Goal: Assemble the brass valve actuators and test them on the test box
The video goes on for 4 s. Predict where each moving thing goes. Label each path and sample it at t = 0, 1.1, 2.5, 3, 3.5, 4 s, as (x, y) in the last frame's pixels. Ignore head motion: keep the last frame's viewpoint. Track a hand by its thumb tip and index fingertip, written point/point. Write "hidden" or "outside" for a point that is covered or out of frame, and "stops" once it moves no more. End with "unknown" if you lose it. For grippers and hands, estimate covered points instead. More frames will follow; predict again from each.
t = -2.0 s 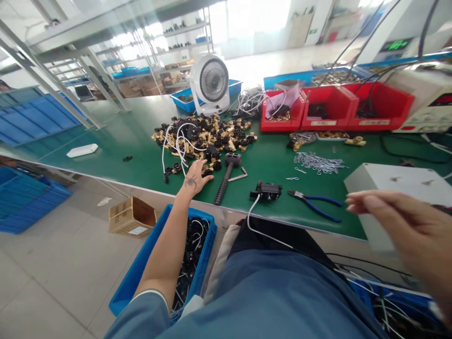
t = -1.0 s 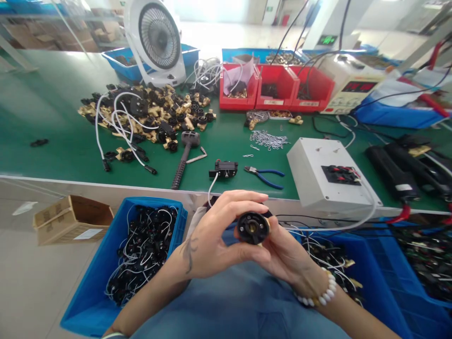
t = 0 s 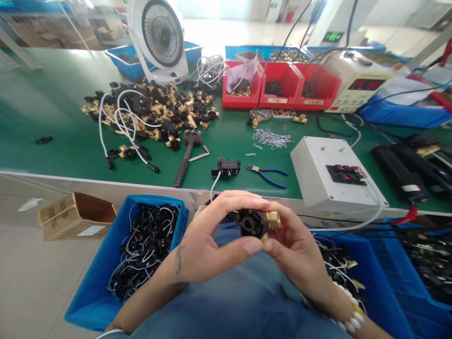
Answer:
brass valve body with black flange: (258, 224) (262, 227) hidden (264, 234) (253, 231) (260, 232)
black actuator with circuit board and white cable: (228, 167) (221, 164) (269, 221) (247, 200) (243, 186) (249, 189)
left hand: (264, 246)/(269, 204) (221, 154)/(222, 156) (291, 247)/(270, 169) (260, 219)/(246, 171) (233, 193)/(236, 156) (247, 199)/(245, 153)
right hand: (259, 240)/(263, 205) (274, 239)/(255, 209) (270, 224)/(254, 200) (267, 231)/(245, 211) (265, 233)/(247, 209) (270, 225)/(251, 210)

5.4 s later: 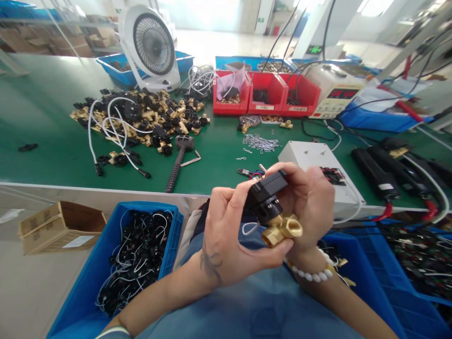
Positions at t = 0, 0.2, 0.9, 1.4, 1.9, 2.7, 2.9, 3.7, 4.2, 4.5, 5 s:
brass valve body with black flange: (280, 227) (259, 213) (231, 198) (234, 205) (246, 217) (238, 207) (232, 192) stops
black actuator with circuit board and white cable: (266, 190) (247, 184) (219, 175) (222, 179) (233, 187) (227, 185) (224, 177) stops
blue-handled cutting pliers: (247, 174) (247, 174) (247, 174) (247, 174) (252, 175) (255, 176) (256, 176) (255, 177) (254, 178) (254, 179) (261, 169)
small metal retaining pin: hidden hidden hidden (255, 156) (242, 196) (228, 194) (226, 181) stops
left hand: (287, 233)/(264, 181) (265, 221)/(240, 179) (236, 206)/(212, 168) (241, 210)/(216, 169) (252, 223)/(229, 174) (244, 213)/(228, 174) (237, 197)/(222, 169) (238, 196)/(225, 169) stops
right hand: (307, 164)/(268, 175) (288, 156)/(261, 160) (234, 158)/(238, 158) (252, 158)/(250, 160) (253, 186)/(247, 185) (237, 185)/(227, 180) (252, 175)/(255, 157) unknown

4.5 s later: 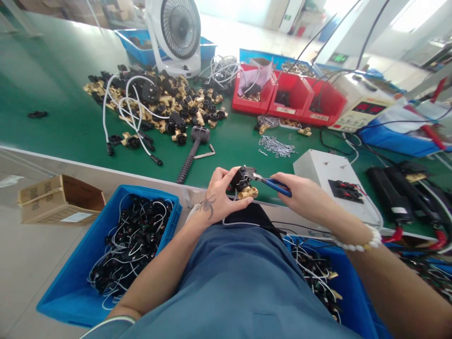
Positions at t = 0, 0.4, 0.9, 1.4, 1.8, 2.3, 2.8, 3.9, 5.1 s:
blue-handled cutting pliers: (272, 184) (282, 175) (351, 141) (271, 184) (274, 183) (329, 148) (269, 183) (271, 183) (264, 183)
left hand: (250, 199)/(243, 168) (251, 198)/(244, 168) (252, 200)/(245, 169) (252, 200)/(245, 168) (250, 198)/(244, 167) (252, 198)/(243, 167) (253, 199)/(244, 167) (253, 198)/(245, 167) (258, 195)/(247, 183)
right hand: (283, 180)/(278, 175) (282, 180)/(277, 175) (309, 155)/(307, 152) (280, 187)/(274, 183) (283, 186)/(276, 181) (308, 159)/(303, 154) (285, 181)/(278, 177) (281, 186)/(273, 183) (253, 195)/(246, 179)

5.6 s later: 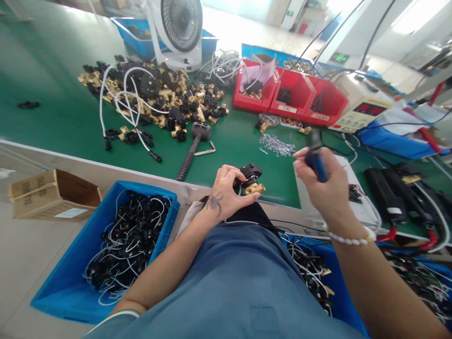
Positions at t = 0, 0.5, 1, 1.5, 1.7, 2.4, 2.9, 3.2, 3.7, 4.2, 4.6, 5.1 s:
blue-handled cutting pliers: (316, 160) (282, 179) (293, 176) (331, 168) (292, 176) (301, 171) (338, 166) (334, 162) (274, 186) (283, 179) (304, 165) (286, 179)
right hand: (291, 164)/(289, 160) (293, 179)/(284, 174) (293, 178)/(286, 175) (304, 170)/(299, 167) (292, 180)/(286, 175) (297, 175)/(291, 169) (309, 167)/(306, 163) (310, 167)/(306, 161) (287, 186)/(281, 182) (291, 181)/(283, 174) (302, 169)/(293, 161) (294, 177)/(284, 173)

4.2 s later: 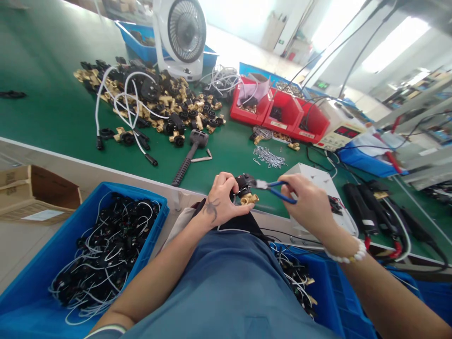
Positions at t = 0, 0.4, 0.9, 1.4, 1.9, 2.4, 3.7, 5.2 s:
brass valve body with black flange: (249, 199) (250, 197) (250, 197) (249, 198) (250, 197) (248, 197) (293, 231) (287, 270)
black actuator with circuit board and white cable: (243, 184) (244, 182) (244, 182) (244, 184) (245, 182) (243, 183) (290, 193) (290, 229)
blue-handled cutting pliers: (275, 188) (294, 177) (278, 188) (269, 190) (280, 184) (268, 192) hidden (291, 196)
left hand: (250, 203)/(236, 194) (250, 203)/(236, 193) (249, 203)/(237, 193) (249, 204)/(236, 193) (249, 204)/(236, 193) (250, 201)/(236, 192) (282, 207)/(275, 179) (302, 255)/(280, 207)
right hand: (282, 190)/(275, 183) (292, 180)/(285, 173) (286, 187)/(277, 182) (282, 190)/(272, 184) (283, 188)/(274, 182) (266, 193)/(263, 188) (308, 205)/(295, 179) (317, 167)/(314, 170)

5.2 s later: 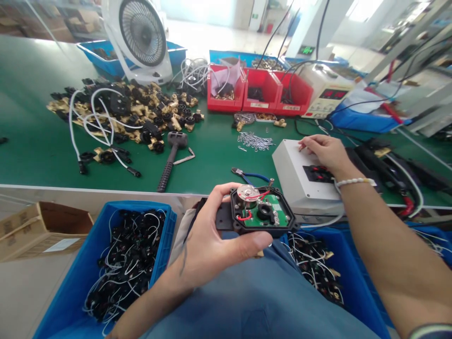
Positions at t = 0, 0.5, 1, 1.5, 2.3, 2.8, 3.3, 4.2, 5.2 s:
brass valve body with black flange: (259, 253) (260, 246) (261, 238) (262, 232) (262, 232) (245, 224) (239, 223) (234, 227) (230, 226)
black actuator with circuit board and white cable: (260, 211) (264, 218) (270, 225) (249, 193) (249, 192) (248, 184) (244, 186) stops
small metal retaining pin: hidden hidden hidden (246, 213) (244, 212) (234, 202) hidden hidden hidden
left hand: (272, 235)/(250, 191) (281, 254)/(257, 196) (286, 260)/(260, 198) (237, 186)/(251, 187) (241, 188)/(253, 186) (228, 182)/(246, 182) (233, 184)/(240, 178) (225, 185)/(244, 185) (215, 182)/(252, 187)
right hand: (303, 141)/(299, 144) (304, 139)/(301, 143) (305, 136)/(302, 145) (304, 138)/(300, 148) (301, 133)/(300, 148) (302, 128)/(301, 148) (303, 129)/(300, 149) (302, 130)/(301, 149) (300, 144)/(299, 145)

